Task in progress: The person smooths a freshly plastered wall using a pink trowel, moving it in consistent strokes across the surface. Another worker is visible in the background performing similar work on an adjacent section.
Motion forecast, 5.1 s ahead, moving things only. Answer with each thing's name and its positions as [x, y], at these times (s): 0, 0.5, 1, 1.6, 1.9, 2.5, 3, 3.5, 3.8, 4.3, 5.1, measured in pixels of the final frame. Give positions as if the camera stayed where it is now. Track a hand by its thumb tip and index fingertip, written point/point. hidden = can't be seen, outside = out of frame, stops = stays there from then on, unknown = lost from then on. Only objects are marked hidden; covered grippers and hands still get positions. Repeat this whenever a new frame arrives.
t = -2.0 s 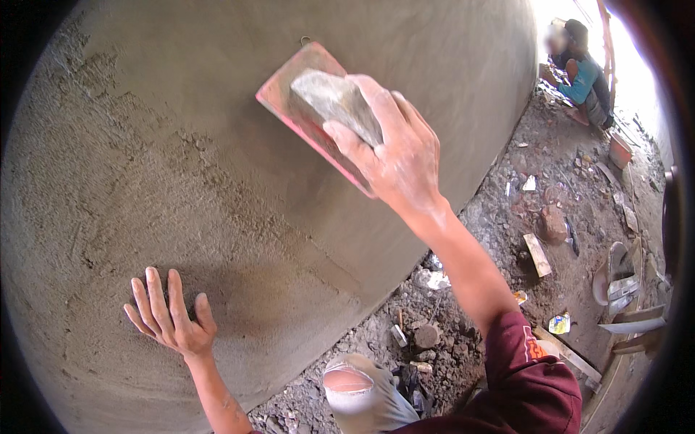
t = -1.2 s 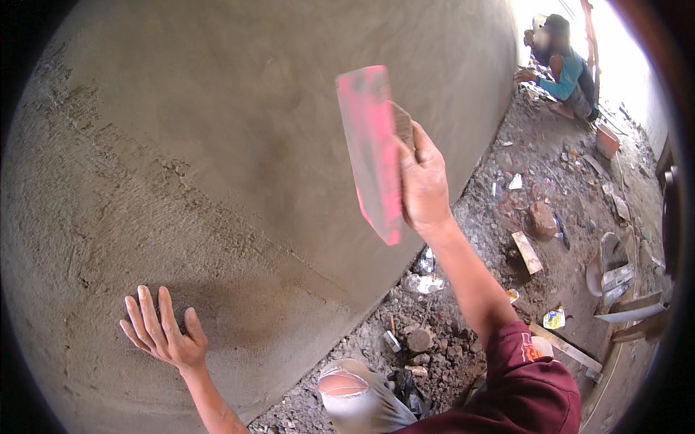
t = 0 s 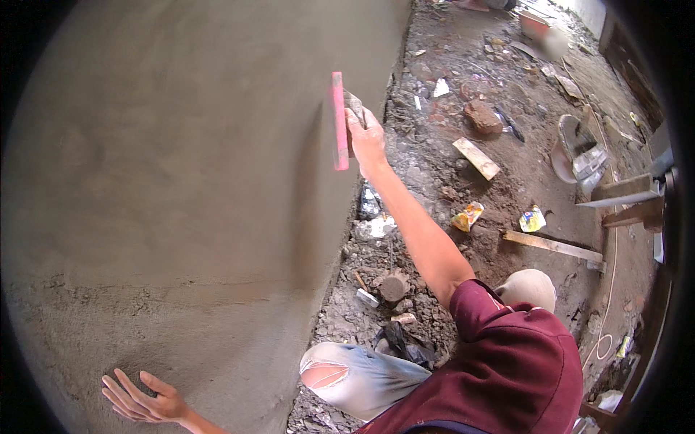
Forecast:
pink plastering trowel: [343, 120] [324, 129] [331, 109] [335, 96] [336, 87] [285, 76] [227, 124] [158, 166] [114, 176] [372, 143] [376, 184]
left hand: [138, 372]/[114, 367] [138, 374]/[113, 370] [140, 368]/[109, 372] [142, 366]/[110, 373] [137, 372]/[108, 371] [144, 371]/[113, 370] [150, 373]/[117, 376] [162, 369]/[129, 370] [161, 361]/[131, 360] [124, 311]/[74, 306] [251, 190]/[242, 142]
right hand: [347, 111]/[347, 107] [326, 121]/[339, 107] [334, 97]/[355, 86] [333, 93]/[352, 79] [341, 75]/[358, 66] [290, 67]/[314, 42] [238, 134]/[244, 88] [179, 171]/[147, 138] [128, 178]/[103, 138] [371, 124]/[362, 124] [373, 169]/[367, 163]

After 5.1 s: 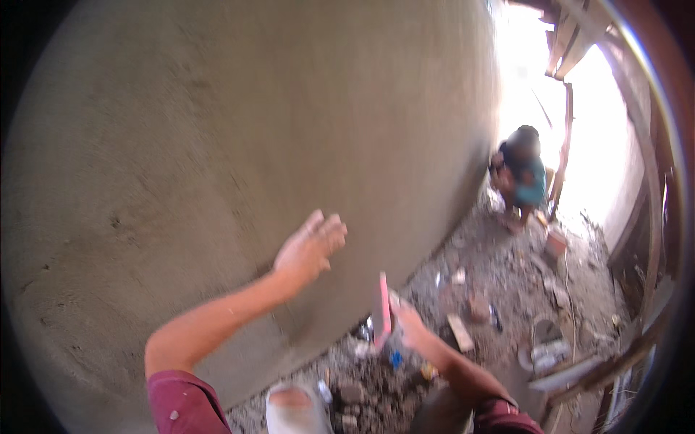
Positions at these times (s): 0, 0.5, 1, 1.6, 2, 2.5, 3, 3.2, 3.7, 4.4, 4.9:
pink plastering trowel: [384, 311] [377, 316] [386, 319] [381, 321] [414, 310] [424, 312] [408, 320] [417, 290] [354, 377] [333, 374] [368, 393]
steel trowel with wooden handle: [459, 333] [459, 333] [459, 333] [459, 333] [459, 333] [459, 333] [459, 333] [459, 333] [459, 333] [446, 329] [437, 332]
left hand: [326, 265]/[343, 237] [309, 290]/[326, 262] [368, 209]/[379, 184] [331, 50]/[332, 17] [355, 184]/[367, 156] [334, 284]/[352, 263] [308, 338]/[324, 316] [328, 305]/[326, 269] [339, 364]/[349, 341] [322, 353]/[322, 350] [363, 364]/[373, 367]
right hand: [390, 300]/[384, 297] [385, 306]/[379, 303] [392, 309]/[386, 306] [387, 311]/[381, 308] [421, 300]/[413, 305] [431, 304]/[425, 305] [403, 325]/[404, 315] [404, 304]/[417, 270] [360, 381]/[347, 366] [440, 340]/[453, 327] [441, 329]/[433, 323]

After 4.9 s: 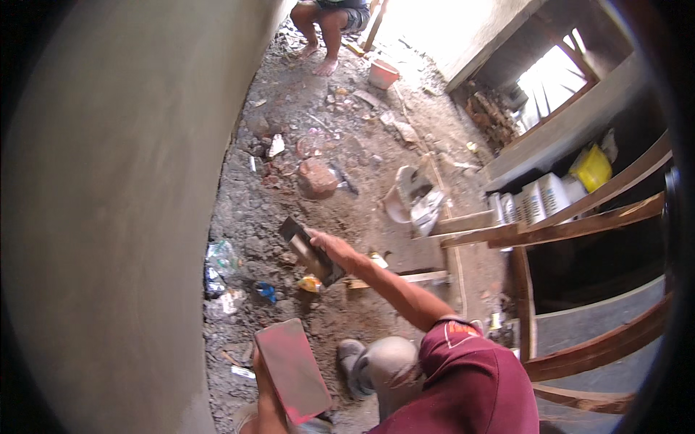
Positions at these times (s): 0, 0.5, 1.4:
pink plastering trowel: [293, 370] [346, 426] outside
steel trowel with wooden handle: [311, 252] [326, 375] outside
left hand: [262, 347]/[269, 333] [332, 390]/[325, 373] outside
right hand: [313, 243]/[295, 234] [340, 375]/[315, 363] outside

